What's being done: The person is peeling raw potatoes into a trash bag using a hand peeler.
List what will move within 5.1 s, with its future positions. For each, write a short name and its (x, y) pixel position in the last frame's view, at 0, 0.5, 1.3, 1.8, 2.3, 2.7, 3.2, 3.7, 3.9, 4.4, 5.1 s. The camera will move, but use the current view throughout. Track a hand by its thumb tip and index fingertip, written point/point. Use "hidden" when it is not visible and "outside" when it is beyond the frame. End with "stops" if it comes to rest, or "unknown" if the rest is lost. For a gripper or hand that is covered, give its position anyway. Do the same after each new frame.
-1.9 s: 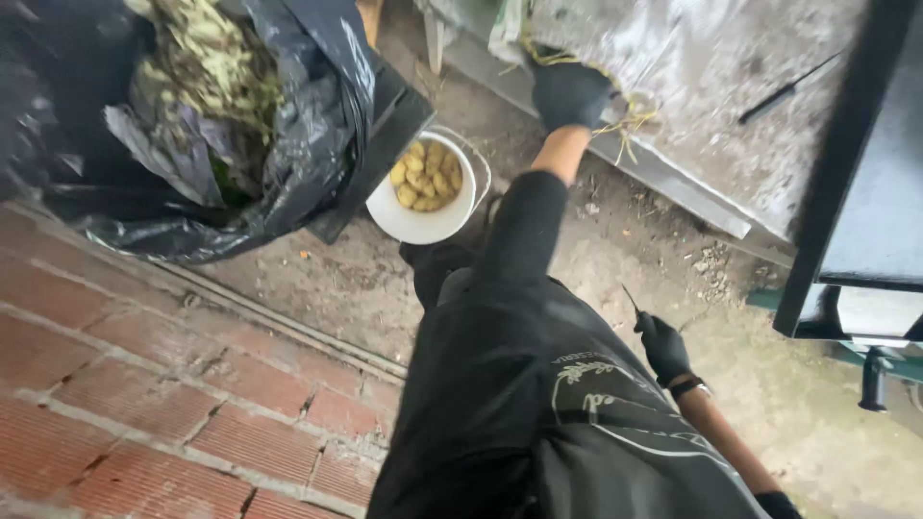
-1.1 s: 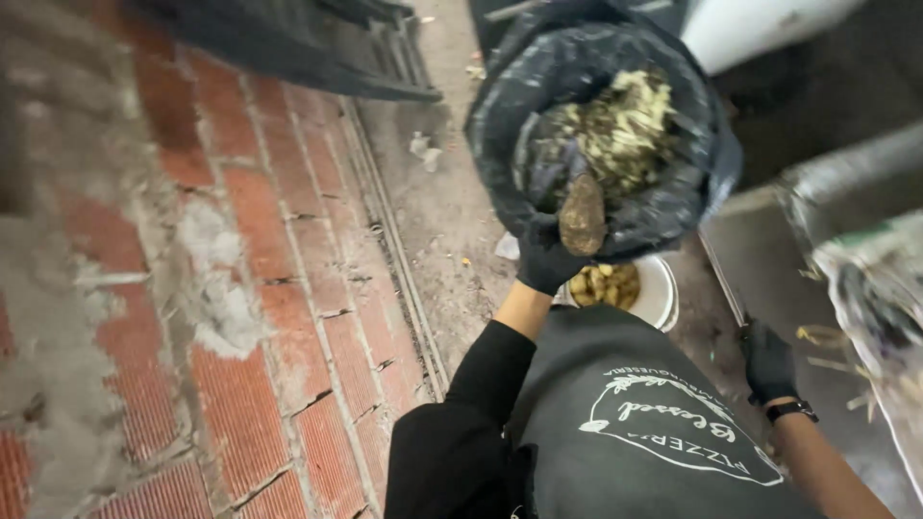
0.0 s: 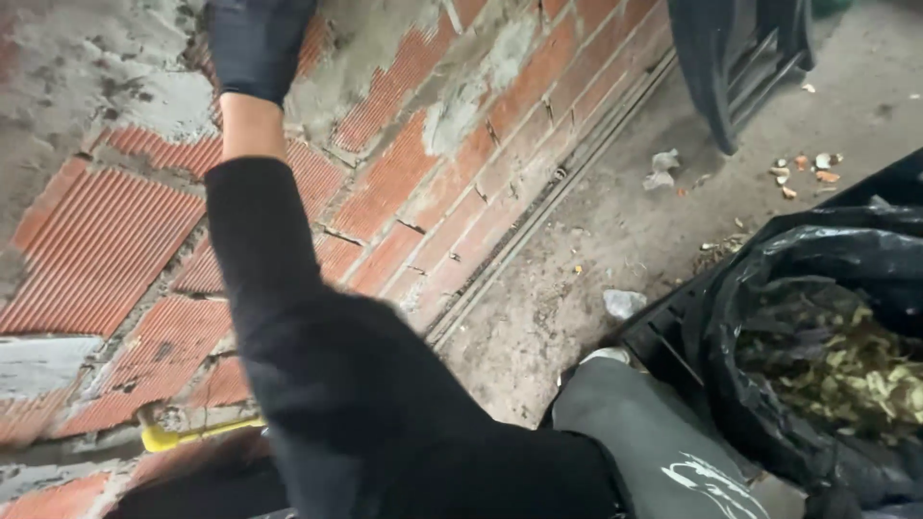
medium oblong potato: hidden (568, 149) (770, 409) (775, 412) (788, 416) (798, 416) (798, 412) (799, 420) (794, 413) (795, 421) (750, 393)
dark hand peeler: hidden hidden (867, 428) (853, 438) (853, 452) (832, 458) (826, 451) (815, 450) (805, 444) (815, 451) (792, 429)
left hand: (323, 6)/outside (577, 165)/(551, 124) (776, 382)/(811, 406) (779, 378)/(827, 416) (781, 415)/(815, 405) (805, 447)/(821, 423) (802, 438)/(808, 421) (807, 441)/(815, 424) (806, 439)/(812, 423) (798, 444)/(810, 430) (759, 370)/(771, 390)

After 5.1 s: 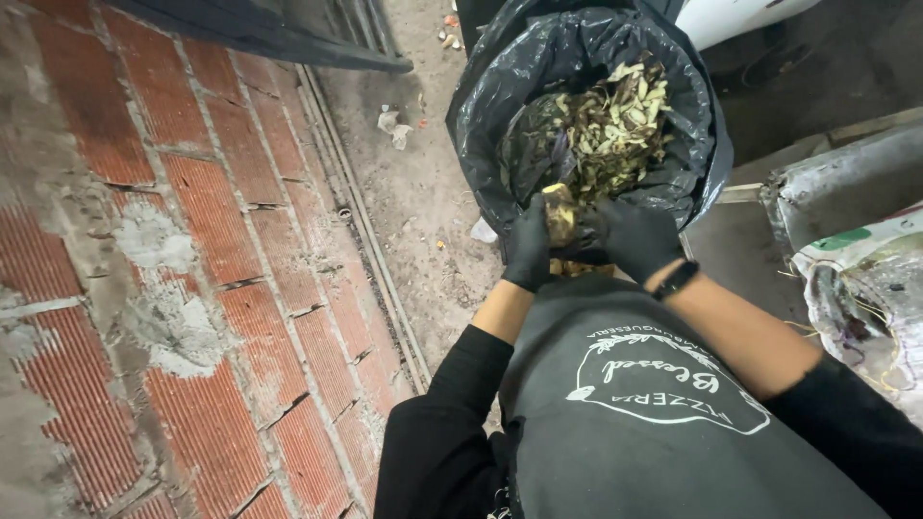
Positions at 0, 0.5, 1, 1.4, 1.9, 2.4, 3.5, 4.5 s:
medium oblong potato: (558, 215) (578, 219) (577, 230) (578, 220) (571, 206) stops
dark hand peeler: (587, 219) (602, 228) (607, 202) (602, 217) (592, 234) (614, 226) (589, 207) (605, 181)
left hand: (543, 196)/(565, 197) (554, 197)/(580, 191) (554, 208)/(580, 204) (561, 200)/(588, 195) (550, 190)/(577, 182) (563, 190)/(587, 182) (550, 188)/(576, 186) (555, 195)/(583, 191)
right hand: (592, 214)/(604, 214) (608, 223)/(610, 214) (601, 200)/(607, 202) (613, 214)/(615, 211) (598, 240)/(600, 226) (627, 213)/(627, 211) (590, 209)/(600, 208) (614, 196)/(614, 189)

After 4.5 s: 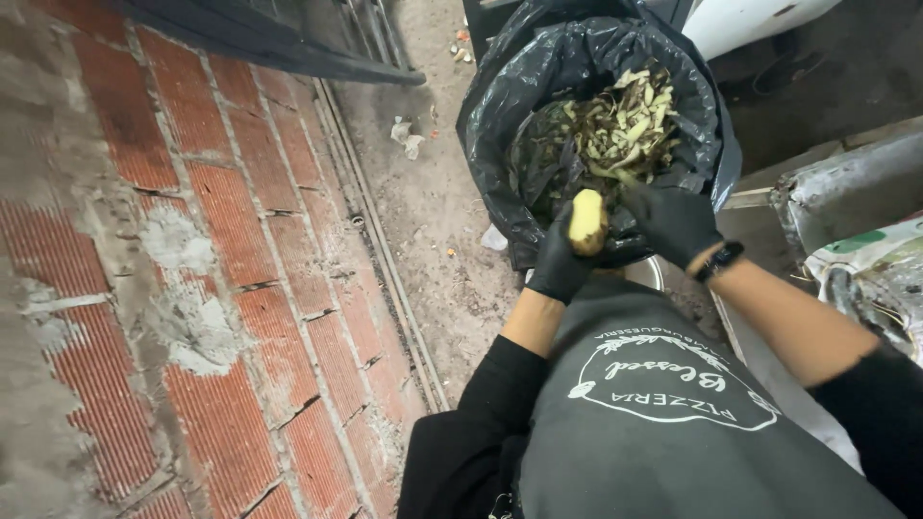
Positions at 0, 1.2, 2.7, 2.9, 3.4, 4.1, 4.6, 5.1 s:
medium oblong potato: (587, 222) (585, 222) (593, 225) (583, 227) (591, 230) (611, 242) (601, 232) (598, 219)
dark hand peeler: (620, 190) (612, 239) (613, 250) (602, 223) (612, 232) (640, 190) (640, 226) (634, 218)
left hand: (570, 204)/(598, 200) (571, 206)/(596, 199) (571, 205)/(596, 202) (565, 204)/(594, 201) (574, 208)/(601, 206) (589, 214)/(625, 216) (617, 235)/(600, 214) (609, 240)/(594, 201)
right hand: (630, 204)/(630, 199) (625, 234)/(624, 225) (624, 248)/(630, 246) (608, 221)/(620, 222) (622, 236)/(625, 225) (639, 201)/(636, 205) (641, 224)/(636, 218) (646, 213)/(643, 225)

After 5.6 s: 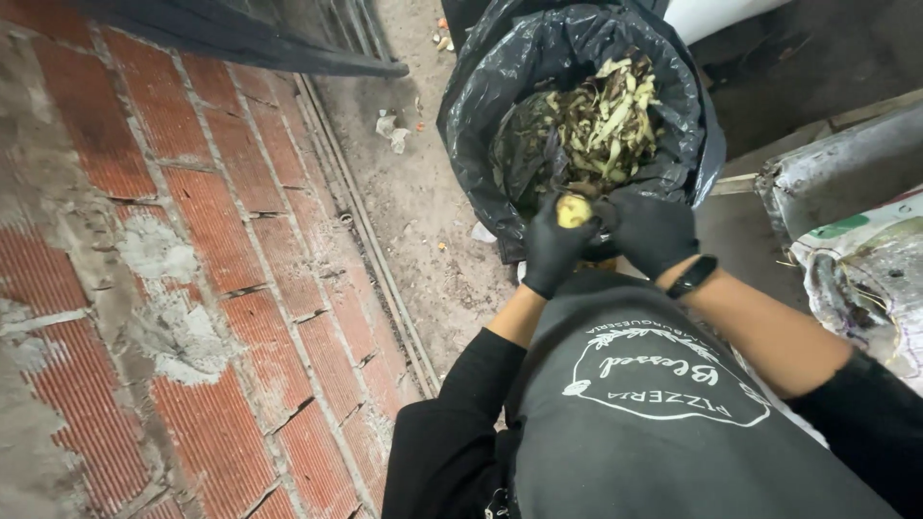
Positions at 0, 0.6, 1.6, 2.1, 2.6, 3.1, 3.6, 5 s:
medium oblong potato: (574, 211) (543, 216) (557, 208) (580, 204) (562, 203) (574, 214) stops
dark hand peeler: (600, 209) (567, 212) (625, 171) (616, 170) (608, 205) (608, 189) (621, 182) (610, 206)
left hand: (597, 223)/(578, 194) (564, 219)/(548, 198) (574, 214)/(544, 185) (595, 214)/(577, 186) (565, 207)/(563, 189) (567, 210)/(573, 196) (562, 214)/(583, 200) (595, 227)/(598, 214)
right hand: (599, 206)/(615, 214) (564, 218)/(572, 218) (617, 181)/(622, 182) (621, 175)/(619, 180) (608, 195)/(612, 199) (603, 190)/(617, 194) (623, 187)/(623, 191) (614, 210)/(612, 211)

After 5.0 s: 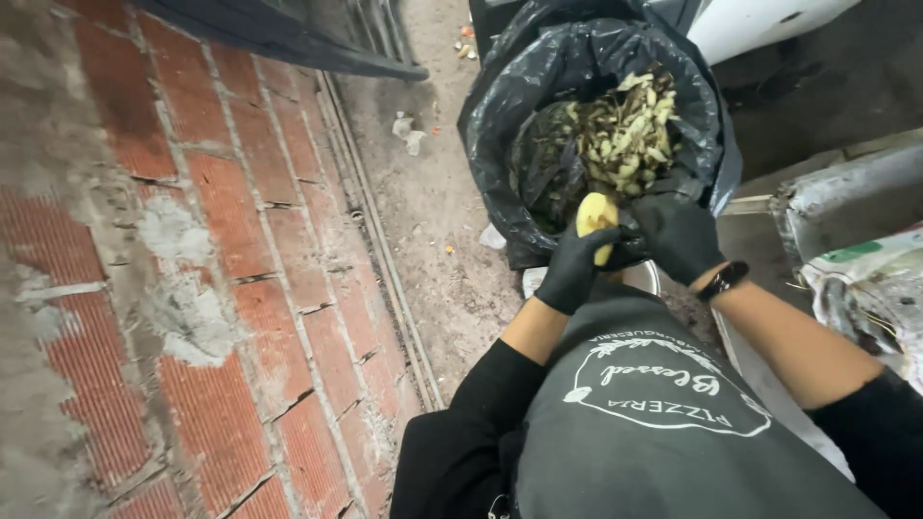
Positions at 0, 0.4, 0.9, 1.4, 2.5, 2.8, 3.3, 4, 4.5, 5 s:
medium oblong potato: (597, 223) (594, 220) (589, 217) (578, 215) (618, 237) (615, 231) (626, 258) (631, 289) (581, 218) (564, 210)
dark hand peeler: (629, 213) (640, 201) (608, 211) (628, 208) (640, 211) (639, 249) (656, 208) (659, 290) (604, 218) (590, 205)
left hand: (613, 233)/(617, 220) (612, 229)/(602, 206) (597, 231)/(588, 201) (601, 227)/(579, 196) (627, 261)/(625, 257) (624, 255)/(629, 252) (639, 286)/(639, 271) (616, 301)/(655, 294) (580, 228)/(596, 212) (570, 223)/(590, 218)
right hand: (633, 217)/(631, 218) (638, 212)/(630, 202) (626, 213)/(620, 208) (633, 209)/(634, 210) (652, 214)/(649, 211) (656, 253)/(657, 247) (652, 210)/(668, 219) (674, 306)/(680, 302) (619, 235)/(621, 225) (598, 212)/(604, 215)

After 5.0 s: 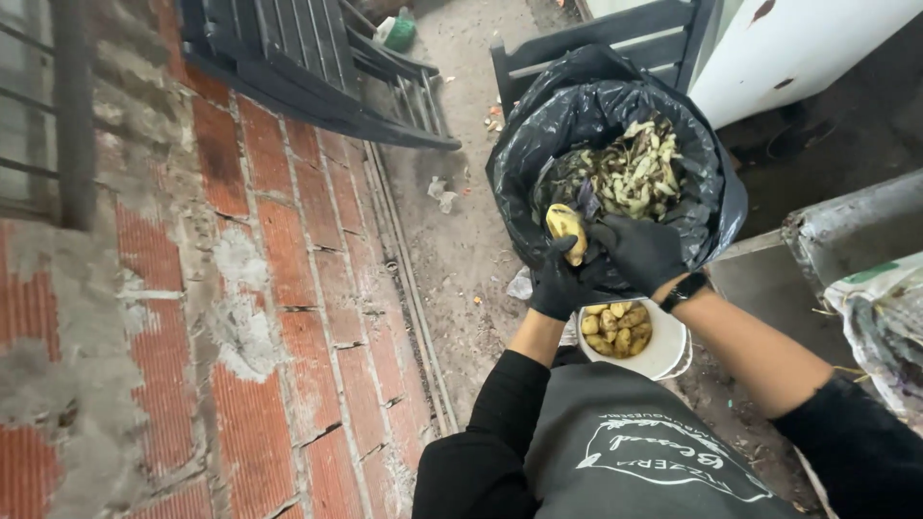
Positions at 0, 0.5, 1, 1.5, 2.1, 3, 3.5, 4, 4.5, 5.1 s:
medium oblong potato: (567, 232) (610, 317) hidden hidden hidden hidden hidden hidden hidden hidden
dark hand peeler: (588, 225) (696, 291) outside outside outside (725, 370) (690, 287) hidden hidden (640, 244)
large brown potato: hidden hidden hidden hidden hidden (649, 214) (535, 196) (285, 275) (110, 396) (522, 199)
left hand: (572, 242)/(591, 238) (593, 346)/(588, 345) (836, 341)/(845, 323) outside/(910, 374) (789, 324)/(785, 314) (636, 237)/(626, 202) (521, 221)/(533, 185) (279, 292)/(273, 261) (131, 388)/(60, 397) (477, 197)/(504, 167)
right hand: (595, 230)/(603, 233) (695, 304)/(698, 305) outside outside outside (735, 372)/(727, 387) (704, 311)/(700, 319) unknown

